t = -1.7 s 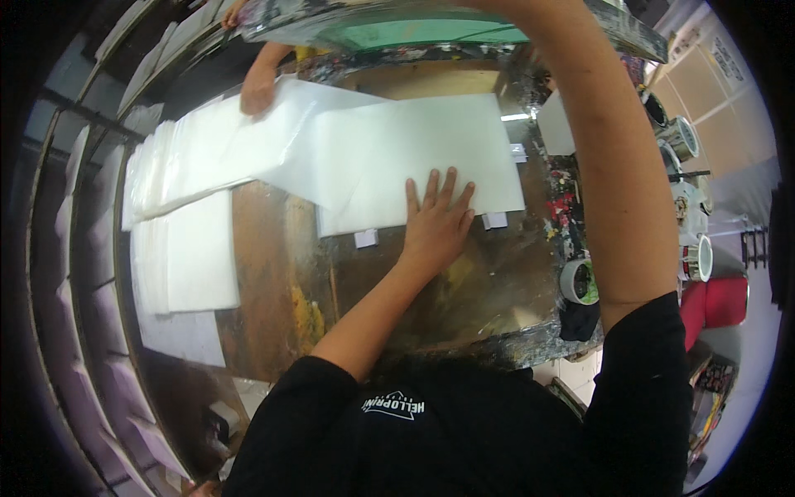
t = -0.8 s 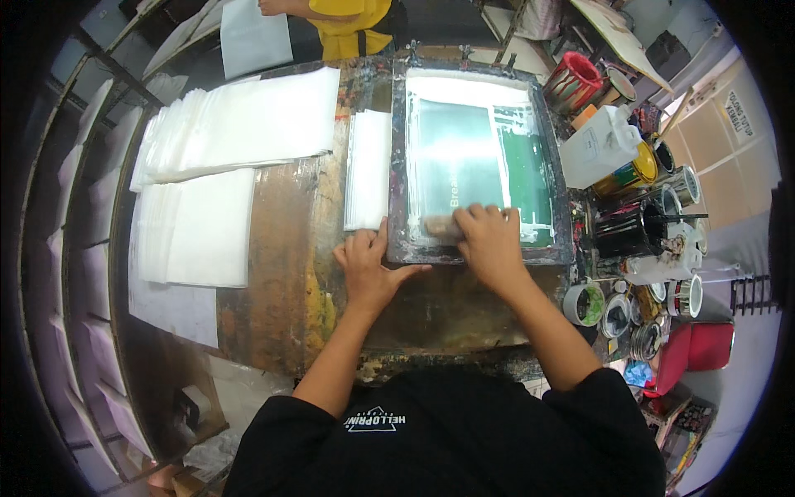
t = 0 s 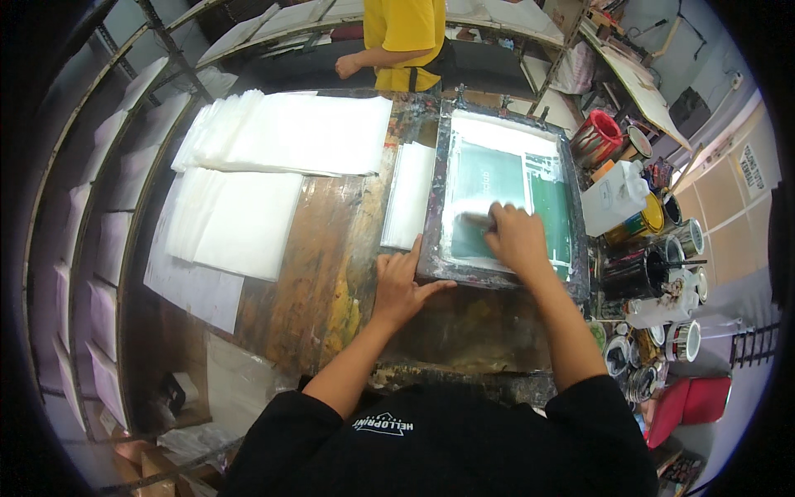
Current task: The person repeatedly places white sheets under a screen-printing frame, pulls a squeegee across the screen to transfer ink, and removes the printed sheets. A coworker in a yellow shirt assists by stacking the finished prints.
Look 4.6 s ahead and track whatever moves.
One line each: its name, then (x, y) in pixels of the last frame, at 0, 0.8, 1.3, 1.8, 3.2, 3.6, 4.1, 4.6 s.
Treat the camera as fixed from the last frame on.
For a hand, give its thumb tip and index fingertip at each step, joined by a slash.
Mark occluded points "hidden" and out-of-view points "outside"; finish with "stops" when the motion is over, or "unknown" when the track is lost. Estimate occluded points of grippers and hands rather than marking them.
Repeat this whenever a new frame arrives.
screen-printing frame: (507, 199) (535, 114) (552, 122) (548, 117) (543, 118) (509, 198) stops
wooden squeegee: (492, 221) hidden hidden hidden hidden (487, 249) (491, 160) (492, 196)
translucent white sheet: (410, 196) (479, 210) (478, 187) (408, 179) hidden hidden hidden hidden
translucent white sheet: hidden hidden (482, 243) (492, 212) (411, 196) stops
left hand: (452, 287)/(416, 233) (399, 237)/(390, 231) (372, 169)/(362, 173) (518, 263)/(519, 232) (506, 226)/(482, 181) (455, 285)/(420, 231) (450, 298)/(419, 242) (453, 289)/(418, 234)
right hand: (487, 233)/(497, 215) (508, 58)/(552, 95) (506, 59)/(545, 88) (510, 42)/(552, 83) (505, 68)/(544, 89) (499, 262)/(493, 243) (493, 174)/(492, 161) (492, 210)/(498, 195)

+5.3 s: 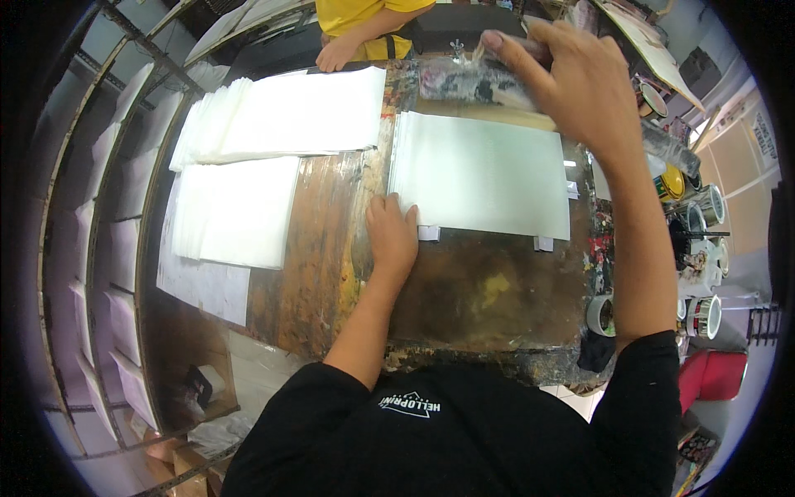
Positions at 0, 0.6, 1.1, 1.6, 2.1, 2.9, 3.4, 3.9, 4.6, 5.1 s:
screen-printing frame: (528, 94) (550, 74) (563, 73) (547, 72) (518, 162) (512, 161) (524, 156) (538, 73) (551, 88) (543, 70)
wooden squeegee: (524, 50) (535, 21) (522, 112) (506, 178) (493, 222) (494, 102) (504, 206) (531, 22) (532, 41) (534, 15)
translucent white sheet: (479, 174) (492, 173) (374, 140) (374, 140) (374, 140) (374, 140) hidden hidden hidden hidden
translucent white sheet: hidden hidden (498, 178) (479, 174) (412, 164) (412, 164) (412, 164) (482, 174) (483, 175) (489, 183)
left hand: (413, 207)/(396, 194) (409, 152)/(406, 160) (477, 187)/(475, 161) (521, 214)/(510, 178) (472, 259)/(429, 201) (465, 270)/(423, 207) (471, 232)/(428, 179) (406, 207)/(392, 199) (410, 197)/(402, 195) (431, 160)/(426, 161)
right hand: (492, 51)/(545, 61) (495, 14)/(550, 46) outside/(557, 36) outside/(548, 42) (507, 233)/(501, 211) (498, 112)/(496, 99) (483, 212)/(519, 195) (496, 13)/(555, 53) (500, 33)/(556, 61) (502, 12)/(548, 38)

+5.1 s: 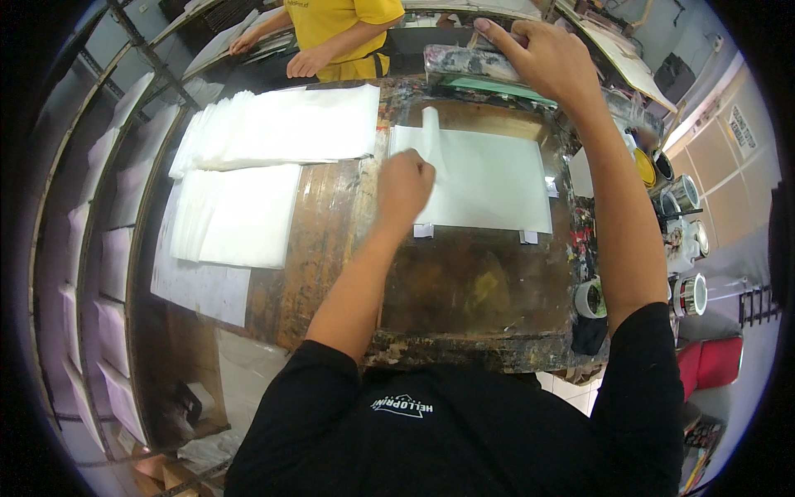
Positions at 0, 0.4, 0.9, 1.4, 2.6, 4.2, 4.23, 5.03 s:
screen-printing frame: (515, 80) (526, 77) (526, 80) (536, 84) (501, 165) (527, 113) (522, 108) (519, 74)
wooden squeegee: (507, 35) hidden hidden hidden (483, 207) (512, 80) (508, 72) (508, 31)
translucent white sheet: (475, 176) (413, 139) (412, 136) (412, 136) (412, 136) hidden hidden hidden
translucent white sheet: hidden (496, 172) (482, 178) (476, 177) (473, 180) (473, 180) (473, 180) (467, 175)
left hand: (421, 167)/(415, 169) (382, 163)/(364, 142) (501, 223)/(501, 200) (493, 193)/(492, 184) (459, 248)/(418, 197) (469, 219)/(420, 166) (465, 230)/(421, 179) (468, 198)/(431, 167)
right hand: (481, 34)/(519, 53) (471, 17)/(516, 50) (474, 0)/(522, 45) (472, 16)/(515, 42) (496, 218)/(490, 199) (480, 87)/(521, 93) (480, 75)/(521, 83) (491, 26)/(515, 28)

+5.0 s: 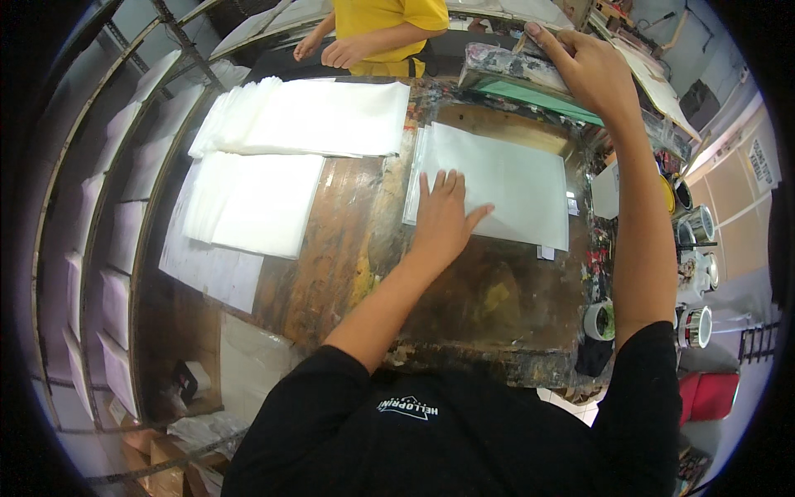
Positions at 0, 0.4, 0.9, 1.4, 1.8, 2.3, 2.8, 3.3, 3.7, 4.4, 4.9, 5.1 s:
screen-printing frame: (556, 89) (555, 98) (564, 94) (567, 95) (532, 171) (515, 181) (519, 177) (532, 157) (551, 98) (558, 99) (558, 95) (566, 93)
wooden squeegee: (549, 45) (551, 52) (537, 115) (522, 167) (510, 200) (499, 179) (506, 140) (526, 183) (548, 60) hidden hidden hidden
translucent white sheet: (494, 186) (442, 155) (427, 155) (427, 155) (427, 155) (427, 155) (427, 155) hidden hidden hidden hidden hidden
translucent white sheet: hidden (532, 197) (502, 191) (500, 193) (431, 175) (431, 175) (431, 175) (431, 175) (492, 190) (422, 165) (390, 167) (390, 167)
translucent white sheet: hidden hidden hidden hidden hidden hidden hidden hidden hidden (529, 194) (496, 188) (507, 188)
left hand: (492, 208)/(457, 173) (366, 158)/(345, 137) (529, 286)/(523, 230) (529, 270)/(523, 217) (482, 243)/(445, 189) (467, 278)/(437, 221) (470, 272)/(436, 213) (487, 214)/(440, 164) (423, 212)/(405, 184) (345, 143)/(328, 124) (507, 240)/(511, 228) (521, 268)/(514, 221)
right hand: (534, 38)/(555, 42) (526, 42)/(561, 70) (529, 12)/(568, 57) (524, 9)/(566, 50) (525, 214)/(521, 191) (505, 191)/(504, 176) (507, 150)/(507, 137) (507, 181)/(542, 177) (529, 53)/(565, 74) (520, 37)/(558, 73) (522, 22)/(564, 62) (531, 14)/(571, 55)

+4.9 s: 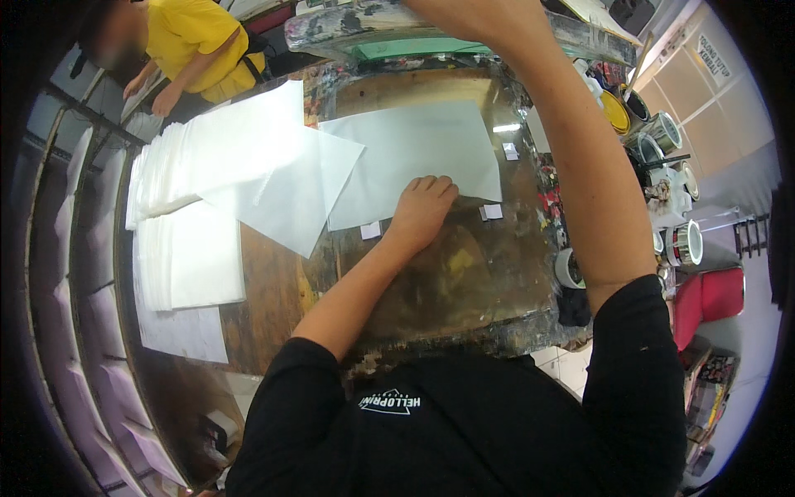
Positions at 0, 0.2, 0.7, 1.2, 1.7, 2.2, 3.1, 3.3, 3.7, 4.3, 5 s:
screen-printing frame: (441, 37) (451, 31) (450, 39) (450, 78) (440, 143) (438, 142) (450, 105) (443, 52) (438, 14) (427, 28) (454, 31)
wooden squeegee: hidden hidden hidden (426, 40) (435, 216) (409, 81) (433, 100) (419, 11) outside hidden hidden
translucent white sheet: (412, 162) (425, 156) (426, 160) (345, 167) (345, 167) (345, 167) (345, 167) (418, 161) (408, 149) (246, 154) (78, 241)
left hand: (449, 207)/(449, 192) (472, 233)/(451, 185) (481, 255)/(457, 188) (412, 164)/(363, 117) (414, 257)/(365, 207) (415, 262)/(362, 205) (401, 174)/(333, 130) (364, 194)/(329, 173) (354, 170)/(352, 173) (216, 168)/(211, 164) (179, 248)/(177, 240)
right hand: outside outside outside (393, 49)/(437, 29) (447, 228)/(436, 206) (418, 88)/(406, 70) (406, 105)/(453, 94) (384, 13)/(450, 21) outside outside outside

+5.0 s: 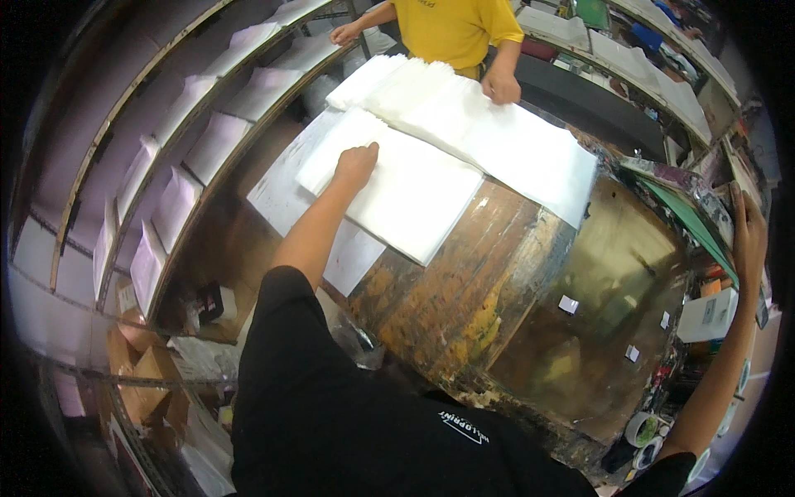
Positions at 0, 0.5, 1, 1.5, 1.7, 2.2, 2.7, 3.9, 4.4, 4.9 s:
screen-printing frame: (696, 211) (695, 211) (696, 212) (689, 210) (686, 210) (702, 217) (722, 220) (717, 229) (716, 235) (711, 237)
bundle of white sheets: (395, 186) (393, 187) (395, 187) (394, 187) (397, 187) (299, 86) (543, 146) (612, 270) stops
left hand: (364, 162)/(368, 155) (347, 153)/(323, 127) (345, 152)/(329, 123) (346, 155)/(338, 136) (348, 155)/(332, 135) (269, 44)/(252, 24) (497, 65)/(466, 65) (566, 223)/(556, 210) (562, 223)/(556, 211) (569, 225)/(556, 213)
right hand: (740, 208)/(737, 182) (739, 201)/(742, 187) (743, 209)/(743, 184) (737, 209)/(736, 185) (728, 200)/(735, 186) (721, 172)/(723, 185) (724, 137)/(721, 158) (731, 141)/(733, 177) (733, 139)/(731, 179) (732, 144)/(736, 193)

